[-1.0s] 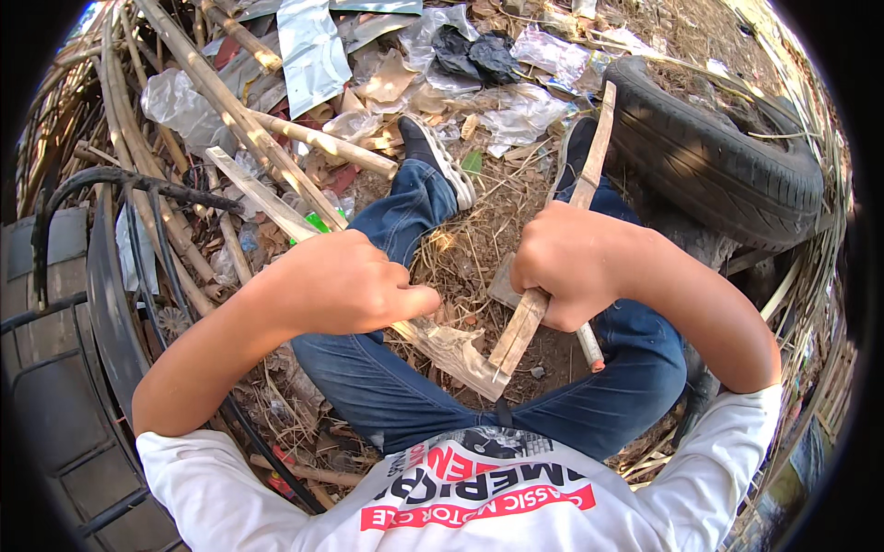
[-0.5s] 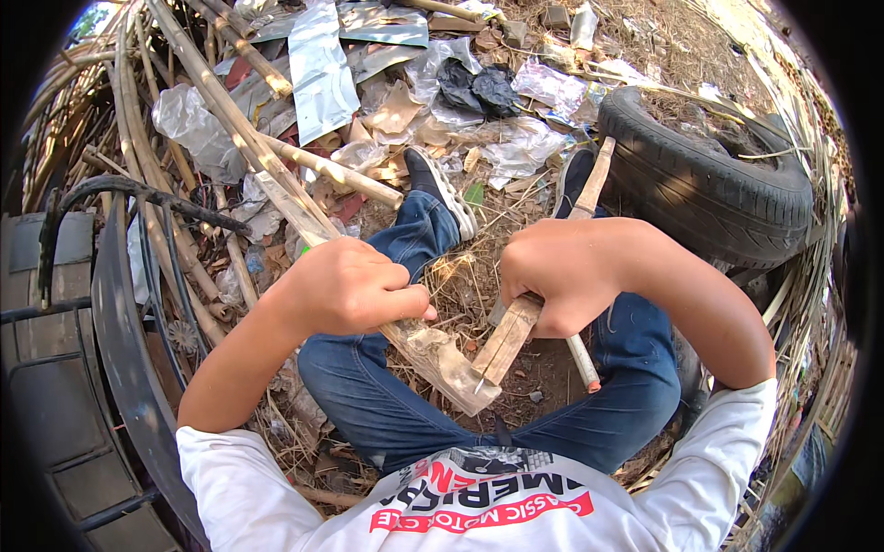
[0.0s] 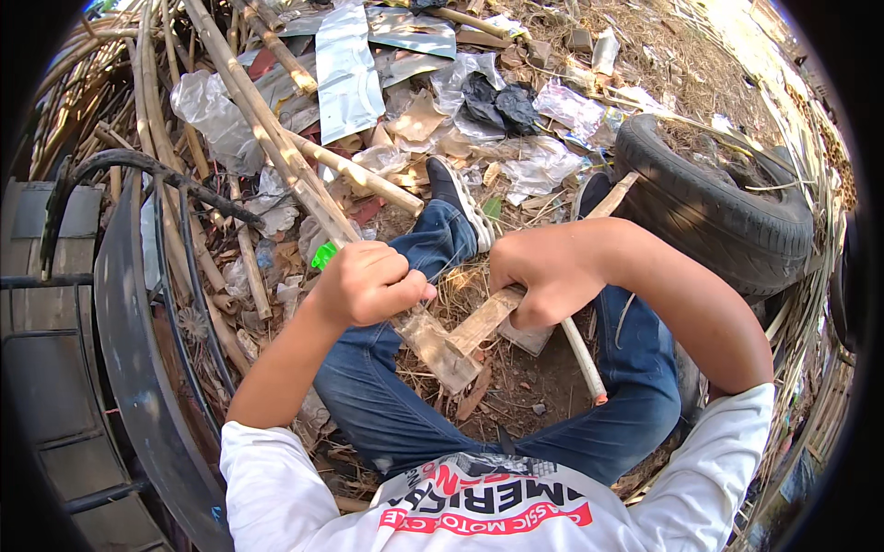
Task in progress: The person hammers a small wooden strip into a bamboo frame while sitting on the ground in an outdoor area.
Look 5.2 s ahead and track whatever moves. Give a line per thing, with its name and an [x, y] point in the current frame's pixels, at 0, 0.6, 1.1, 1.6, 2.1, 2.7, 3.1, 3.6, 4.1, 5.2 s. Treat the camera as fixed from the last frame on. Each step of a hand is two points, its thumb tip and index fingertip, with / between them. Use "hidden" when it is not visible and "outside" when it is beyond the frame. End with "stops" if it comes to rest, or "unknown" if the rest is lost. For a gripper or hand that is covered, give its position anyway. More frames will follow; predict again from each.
wide weathered wooden slat: [384, 290] [305, 229] [292, 285] [368, 276] [408, 308] [421, 270] [392, 294] [362, 321] [294, 342] [504, 340]
narrow pale wooden strip: [541, 269] [551, 197] [590, 214] [594, 232] [591, 233] [608, 241] [623, 202] [552, 203] [224, 201] hidden
left hand: [433, 294]/[409, 286] [332, 222]/[325, 206] [331, 207]/[306, 204] [421, 243]/[400, 216] [484, 290]/[468, 255] [461, 262]/[439, 235] [444, 263]/[421, 238] [399, 314]/[373, 286] [330, 351]/[311, 315] [519, 344]/[531, 308]
right hand: [527, 312]/[542, 296] [532, 229]/[549, 216] [554, 316]/[561, 310] [522, 252]/[519, 215] [531, 245]/[533, 230] [538, 310]/[544, 295] [574, 286]/[610, 283] [662, 267]/[650, 272] [349, 262]/[350, 206] [596, 302]/[590, 302]

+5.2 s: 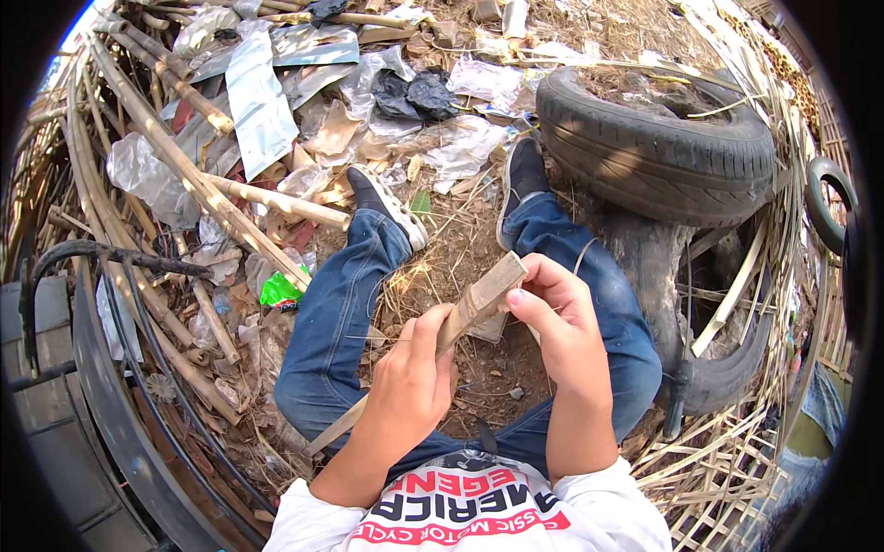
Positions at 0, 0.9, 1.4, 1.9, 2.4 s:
wide weathered wooden slat: [425, 348] [429, 348] [424, 354] [418, 349] [398, 325]
left hand: [445, 347]/[445, 308] [441, 358]/[438, 327] [441, 366]/[437, 332] [428, 352]/[423, 324] [401, 337]/[398, 309]
right hand: [509, 290]/[505, 289] [492, 299]/[520, 278] [510, 288]/[522, 280] [517, 263]/[499, 267] [501, 288]/[498, 281]

